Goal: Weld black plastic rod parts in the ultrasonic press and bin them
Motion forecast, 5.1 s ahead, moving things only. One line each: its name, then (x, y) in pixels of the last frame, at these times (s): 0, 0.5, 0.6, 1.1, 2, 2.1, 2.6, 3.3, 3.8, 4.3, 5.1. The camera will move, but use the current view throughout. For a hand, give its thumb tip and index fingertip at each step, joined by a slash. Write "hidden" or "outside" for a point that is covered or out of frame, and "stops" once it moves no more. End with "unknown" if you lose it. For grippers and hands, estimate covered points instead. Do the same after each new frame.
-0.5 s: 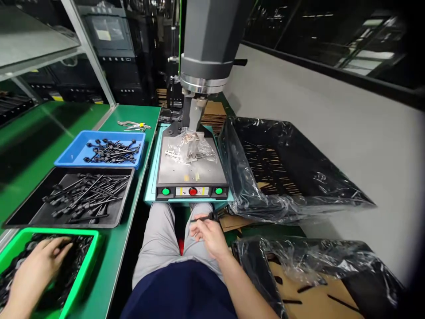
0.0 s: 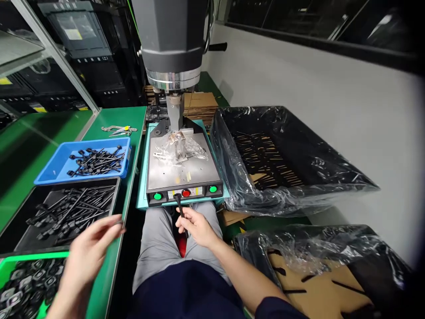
black plastic rod with square head: (181, 211) (190, 204) (189, 205) (182, 204) (185, 204) (185, 204) (189, 207) (210, 213) (210, 207) (197, 165) (197, 163)
small black square cap: (123, 225) (184, 194) (182, 195) (175, 194) (178, 194) (179, 194) (185, 195) (206, 194) (207, 188) (196, 150) (196, 148)
clear plastic film sheet: (179, 148) (179, 148) (179, 148) (179, 148) (179, 148) (179, 148) (179, 148) (179, 148) (179, 148) (171, 150) (170, 151)
left hand: (131, 223)/(131, 215) (182, 197)/(180, 188) (181, 198)/(180, 191) (172, 194)/(172, 188) (175, 194)/(177, 188) (176, 192)/(177, 189) (183, 192)/(183, 191) (199, 196)/(197, 189) (175, 178)/(173, 179) (147, 170)/(146, 170) (169, 149)/(173, 150)
right hand: (181, 219)/(176, 213) (195, 213)/(186, 208) (194, 212)/(186, 204) (183, 213)/(176, 204) (189, 212)/(181, 208) (189, 212)/(182, 211) (192, 213)/(187, 216) (211, 193)/(204, 196) (206, 187)/(203, 187) (194, 149)/(192, 148) (194, 147)/(193, 146)

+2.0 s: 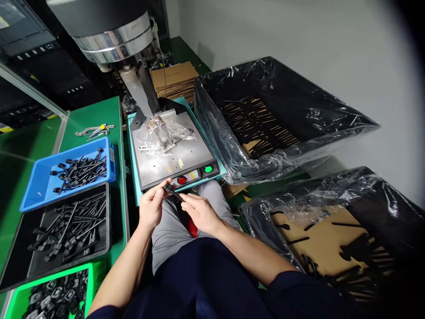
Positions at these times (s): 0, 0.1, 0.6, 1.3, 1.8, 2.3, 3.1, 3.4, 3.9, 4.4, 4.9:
black plastic rod with square head: (178, 196) (178, 196) (182, 198) (206, 198) (205, 191) (182, 151) (182, 150) (181, 157) (160, 143) (156, 138) (157, 138)
small black square cap: (168, 188) (168, 188) (174, 188) (198, 180) (199, 173) (178, 135) (176, 133) (176, 150) (160, 132) hidden hidden
clear plastic film sheet: (165, 134) (165, 134) (165, 134) (165, 134) (165, 134) (155, 141) (154, 142) (161, 137) (156, 137) stops
left hand: (163, 189)/(166, 182) (163, 188)/(166, 183) (171, 186)/(172, 184) (190, 184)/(188, 176) (164, 171)/(163, 172) (131, 170)/(130, 170) (148, 142)/(155, 142) (145, 134)/(147, 132) (142, 126)/(144, 123) stops
right hand: (182, 203)/(174, 201) (183, 203)/(176, 204) (185, 204)/(182, 208) (202, 178)/(197, 182) (197, 172)/(194, 173) (175, 135)/(174, 134) (174, 133)/(174, 132) (173, 151)/(172, 150) (159, 137)/(155, 129) (153, 128)/(152, 123) (156, 127)/(155, 125)

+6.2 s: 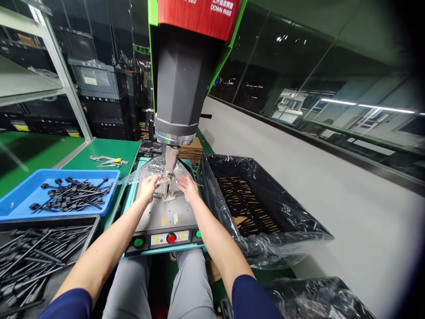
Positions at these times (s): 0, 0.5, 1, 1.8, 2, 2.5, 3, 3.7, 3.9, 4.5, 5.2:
clear plastic film sheet: (158, 172) (160, 174) (163, 173) (159, 182) (159, 182) (160, 186) (171, 189) (172, 182) (170, 181) (168, 188) (167, 185)
left hand: (160, 174)/(160, 176) (157, 176)/(157, 179) (157, 173)/(159, 179) (132, 181)/(131, 182) (132, 182)/(134, 184) (125, 196)/(124, 196) (134, 210)/(136, 208) (151, 192)/(146, 181) (149, 191)/(145, 179) (126, 205)/(114, 199) (139, 238)/(128, 227)
right hand: (187, 173)/(181, 176) (186, 179)/(182, 182) (178, 182)/(181, 185) (172, 207)/(173, 207) (170, 209)/(170, 208) (174, 227)/(173, 224) (196, 186)/(197, 183) (193, 176)/(194, 177) (191, 177)/(193, 178) (201, 196)/(201, 192) (201, 232)/(208, 220)

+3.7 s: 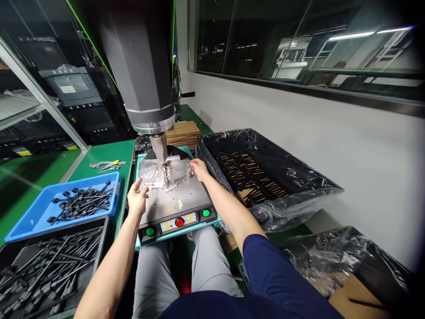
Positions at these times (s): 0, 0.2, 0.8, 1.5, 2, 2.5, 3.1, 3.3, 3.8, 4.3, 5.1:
black plastic rod with square head: (167, 173) (167, 173) (167, 173) (167, 173) (167, 173) (167, 173) (167, 173) (167, 173) (165, 176) (182, 206) (166, 215)
small black square cap: hidden hidden hidden hidden hidden hidden hidden hidden hidden (177, 202) (161, 197)
clear plastic film sheet: (163, 173) (162, 172) (161, 179) (159, 176) (159, 176) (159, 176) (161, 179) (160, 180) (149, 172) (157, 182) (155, 183)
left hand: (149, 187)/(143, 177) (147, 186)/(141, 176) (130, 203)/(117, 200) (149, 229)/(138, 221) (142, 228)/(131, 224) (146, 196)/(146, 195) (150, 193)/(147, 186) (150, 188)/(145, 180) (149, 178)/(144, 169) (153, 198)/(154, 191) (168, 227)/(170, 224)
right hand: (188, 162)/(190, 162) (187, 164)/(189, 164) (200, 179)/(199, 175) (207, 213)/(213, 200) (207, 214)/(214, 201) (207, 214)/(213, 201) (173, 222)/(169, 218) (160, 206)/(154, 199) (163, 165)/(162, 163) (172, 209)/(176, 201) (168, 198)/(168, 196)

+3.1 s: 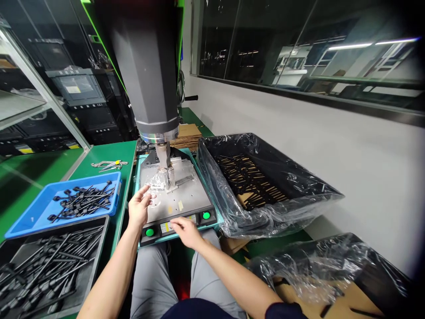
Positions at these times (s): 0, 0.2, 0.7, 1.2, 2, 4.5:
black plastic rod with square head: (169, 176) (169, 176) (166, 177) (182, 207) (165, 217) hidden
small black square cap: hidden hidden hidden (178, 203) (163, 197) hidden
clear plastic film sheet: (163, 180) (163, 180) (153, 172) (160, 181) stops
left hand: (152, 193)/(148, 186) (151, 188)/(147, 180) (151, 178)/(147, 169) (155, 199)/(155, 192) (169, 228)/(170, 225) (89, 290)/(89, 285)
right hand: (174, 223)/(170, 219) (161, 206)/(155, 199) (165, 166)/(164, 164) (173, 210)/(177, 202) (170, 199)/(169, 196) unknown

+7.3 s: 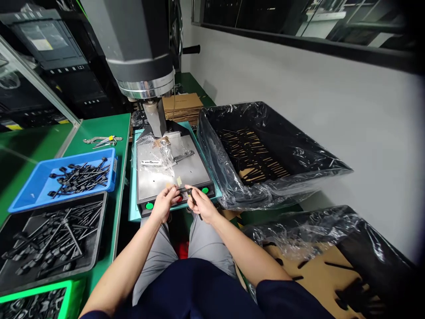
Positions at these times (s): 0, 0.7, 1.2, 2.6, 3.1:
black plastic rod with square head: (195, 203) (184, 177) (170, 157) (164, 151) (164, 151)
small black square cap: (188, 191) (178, 171) (166, 150) hidden hidden
left hand: (175, 187)/(178, 186) (165, 167)/(165, 167) (164, 160)/(164, 164) (161, 165)/(162, 170) (160, 167)/(161, 172)
right hand: (191, 189)/(184, 187) (175, 175)/(174, 172) (164, 154)/(163, 147) (174, 164)/(171, 149) (185, 152)/(180, 153)

